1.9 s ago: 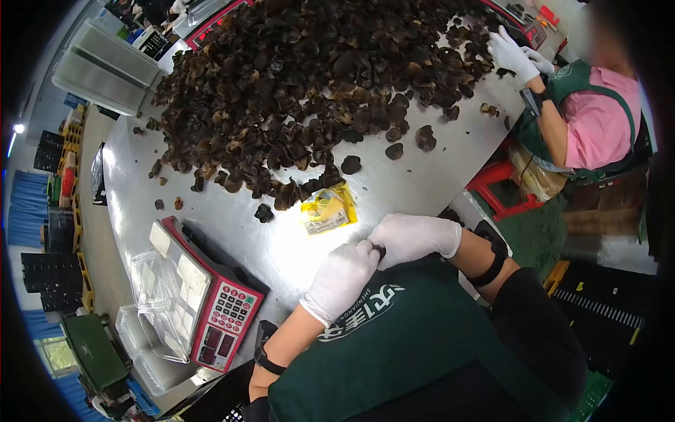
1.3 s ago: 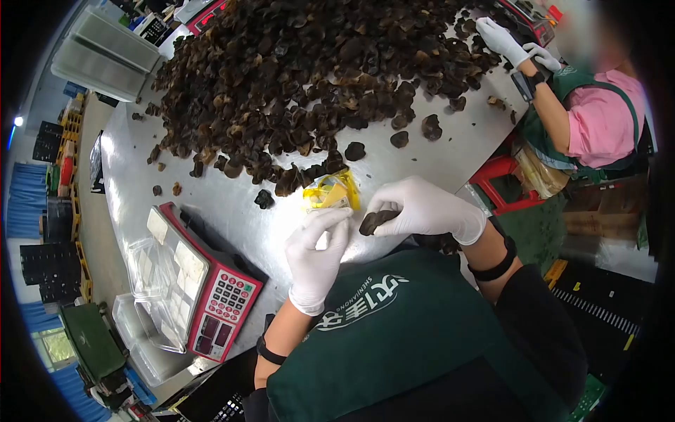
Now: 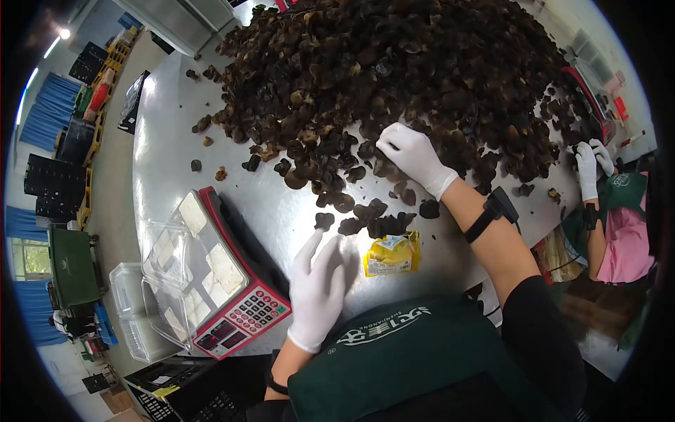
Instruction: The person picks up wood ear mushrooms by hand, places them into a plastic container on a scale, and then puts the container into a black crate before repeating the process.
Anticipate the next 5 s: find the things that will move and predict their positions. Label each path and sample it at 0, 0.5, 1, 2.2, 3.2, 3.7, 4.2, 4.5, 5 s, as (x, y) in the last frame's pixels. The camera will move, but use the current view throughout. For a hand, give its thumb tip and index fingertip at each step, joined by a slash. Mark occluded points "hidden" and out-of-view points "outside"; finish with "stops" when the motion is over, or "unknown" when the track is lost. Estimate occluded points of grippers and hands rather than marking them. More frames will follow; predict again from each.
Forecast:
clear plastic clamshell container: (169, 280) (168, 285) (186, 253) stops
handful of wood ear mushrooms: hidden (367, 137) (383, 132) (336, 153) (213, 240) (200, 257) (190, 270) (186, 277) (186, 277)
dark wood ear mushroom piece: hidden hidden hidden (335, 262) (189, 362) (154, 345) (160, 320) (182, 335) hidden
left hand: (337, 268)/(334, 239) (178, 345)/(165, 335) (350, 215)/(351, 190) (313, 252)/(336, 245) (193, 341)/(183, 347) (148, 335)/(144, 332) (168, 308)/(155, 307) (194, 315)/(181, 317) (357, 303)/(353, 275)
right hand: (381, 146)/(383, 144) (359, 134)/(365, 132) (382, 104)/(355, 123) (338, 132)/(305, 143) (170, 218)/(176, 235) (147, 314)/(155, 312) (162, 299)/(160, 292) (191, 339)/(178, 313) (456, 303)/(448, 320)

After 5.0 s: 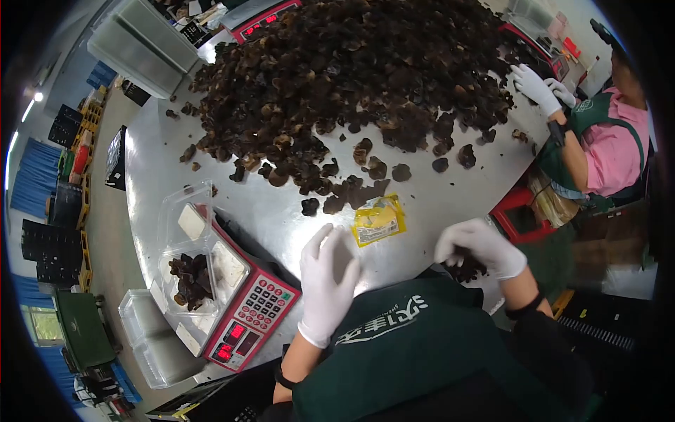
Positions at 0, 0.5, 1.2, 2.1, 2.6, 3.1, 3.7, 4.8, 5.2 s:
yellow snack packet: (378, 220) (380, 217) (353, 270) (354, 274) (356, 274) (357, 274) hidden (357, 268) (365, 266)
handful of wood ear mushrooms: hidden hidden hidden hidden (310, 179) (312, 181) (184, 288) (189, 281) (189, 281)
left hand: (352, 261)/(339, 230) (372, 236)/(347, 217) (353, 276)/(345, 266) (352, 277)/(342, 268) (350, 279)/(342, 269) (349, 279)/(341, 268) (358, 285)/(350, 269) (351, 280)/(339, 266) (355, 279)/(344, 263)
right hand: (448, 240)/(446, 258) (410, 212)/(409, 201) (363, 234)/(338, 198) (308, 172)/(306, 169) (309, 214)/(293, 198) (290, 163)/(278, 174) (174, 299)/(172, 283) (172, 257)/(167, 260) (167, 263)/(163, 263)

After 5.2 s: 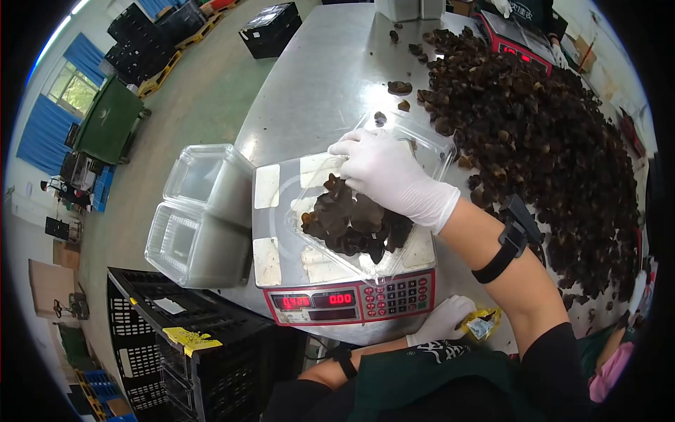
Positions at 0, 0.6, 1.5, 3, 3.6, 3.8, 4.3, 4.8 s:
yellow snack packet: (482, 324) (458, 327) (466, 293) outside (544, 388) (534, 396) hidden hidden
handful of wood ear mushrooms: hidden hidden hidden hidden hidden hidden (571, 237) (588, 244)
left hand: (464, 327)/(473, 310) (464, 325)/(475, 305) (470, 313)/(469, 274) unknown
right hand: (350, 178)/(345, 172) (355, 183)/(355, 173) (519, 264)/(519, 243) outside/(560, 414) (596, 362)/(606, 350) (580, 323)/(601, 307) (563, 241)/(567, 236) (596, 224)/(587, 217)

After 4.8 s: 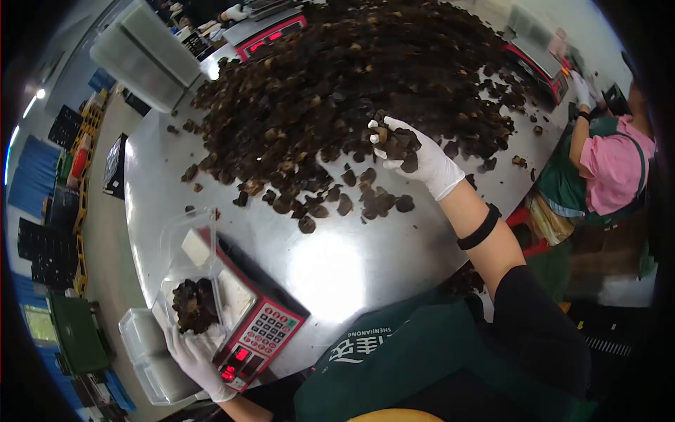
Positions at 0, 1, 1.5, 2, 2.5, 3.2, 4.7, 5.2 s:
clear plastic clamshell container: (194, 285) (182, 301) (178, 303) (178, 303) (178, 303) (185, 302) (200, 280) (201, 289)
handful of wood ear mushrooms: (398, 143) (204, 299) (214, 295) stops
brown wood ear mushroom piece: hidden hidden (166, 293) (158, 279) (158, 286) hidden hidden hidden
dark wood ear mushroom piece: hidden hidden (164, 323) (175, 339) (173, 346) (170, 357) hidden hidden
dark wood ear mushroom piece: hidden hidden hidden hidden hidden hidden (277, 206) (239, 185)
left hand: (186, 339)/(173, 328) (180, 318)/(160, 303) (165, 323)/(159, 317) (178, 338)/(175, 333) (188, 324)/(186, 321) (174, 350)/(169, 353) (222, 295)/(190, 280) (156, 325)/(135, 319)
right hand: (388, 117)/(369, 125) (170, 313)/(178, 305) (171, 297)/(177, 291) (158, 280)/(159, 282) (160, 291)/(159, 286) (188, 310)/(170, 320) (283, 208)/(272, 197) (244, 184)/(241, 181)

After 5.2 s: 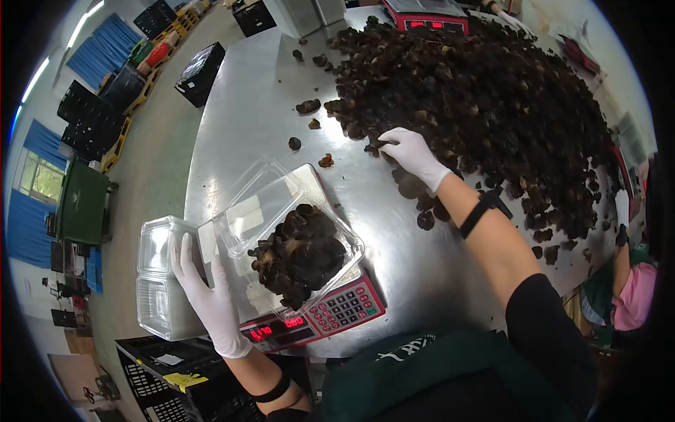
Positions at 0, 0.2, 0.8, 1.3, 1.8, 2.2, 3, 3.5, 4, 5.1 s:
clear plastic clamshell container: (292, 237) (292, 237) (292, 237) (292, 237) (292, 237) (292, 237) (292, 237) (292, 237) (292, 237) (327, 362)
handful of wood ear mushrooms: (302, 254) (302, 254) (302, 254) (302, 254) (302, 254) (302, 254) (302, 254) (302, 254) (302, 254) (325, 364)
dark wood ear mushroom piece: (377, 147) (358, 155) (338, 289) (269, 300) (282, 260) hidden hidden hidden hidden hidden
light brown wood ear mushroom piece: hidden hidden (384, 180) (376, 163) (383, 202) (364, 237) hidden hidden hidden hidden
left hand: (213, 257)/(187, 238) (212, 246)/(193, 229) (343, 294)/(349, 270) (282, 295)/(272, 291) (281, 272)/(282, 249) (252, 290)/(238, 250) (218, 276)/(204, 251) (176, 243)/(167, 236) (224, 281)/(208, 246) outside/(200, 380)
right hand: (384, 149)/(379, 144) (367, 161)/(365, 161) (345, 287)/(347, 292) (378, 163)/(379, 161) (385, 192)/(383, 203) (363, 215)/(368, 230) (351, 183)/(352, 181) (557, 321)/(555, 318) (416, 259)/(405, 230) (367, 366)/(325, 301)

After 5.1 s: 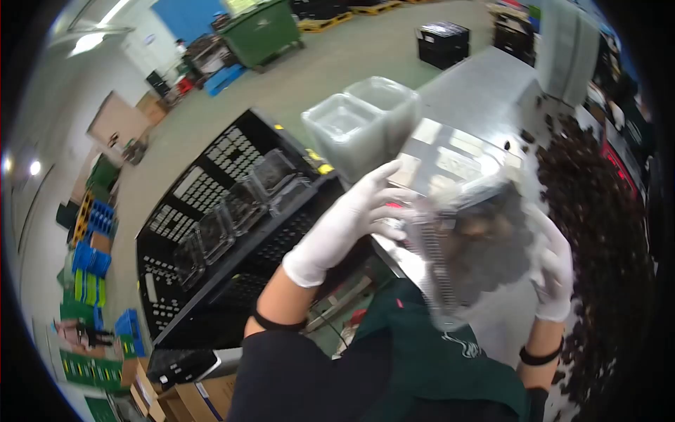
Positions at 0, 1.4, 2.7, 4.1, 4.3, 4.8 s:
clear plastic clamshell container: (475, 251) (207, 221) hidden hidden hidden hidden
clear plastic clamshell container: (359, 109) (359, 109) (359, 109) (358, 107) (379, 107) (483, 164)
handful of wood ear mushrooms: (480, 248) (202, 222) hidden hidden hidden hidden
left hand: (381, 184)/(402, 168) (180, 220)/(194, 215) (387, 116)/(383, 117) (350, 103)/(339, 113) (367, 92)/(355, 92) (477, 194)/(479, 175)
right hand: (538, 245)/(529, 205) (529, 193)/(517, 180) (574, 352)/(568, 353) (554, 383)/(548, 379) (554, 380)/(549, 377) (587, 337)/(587, 335)

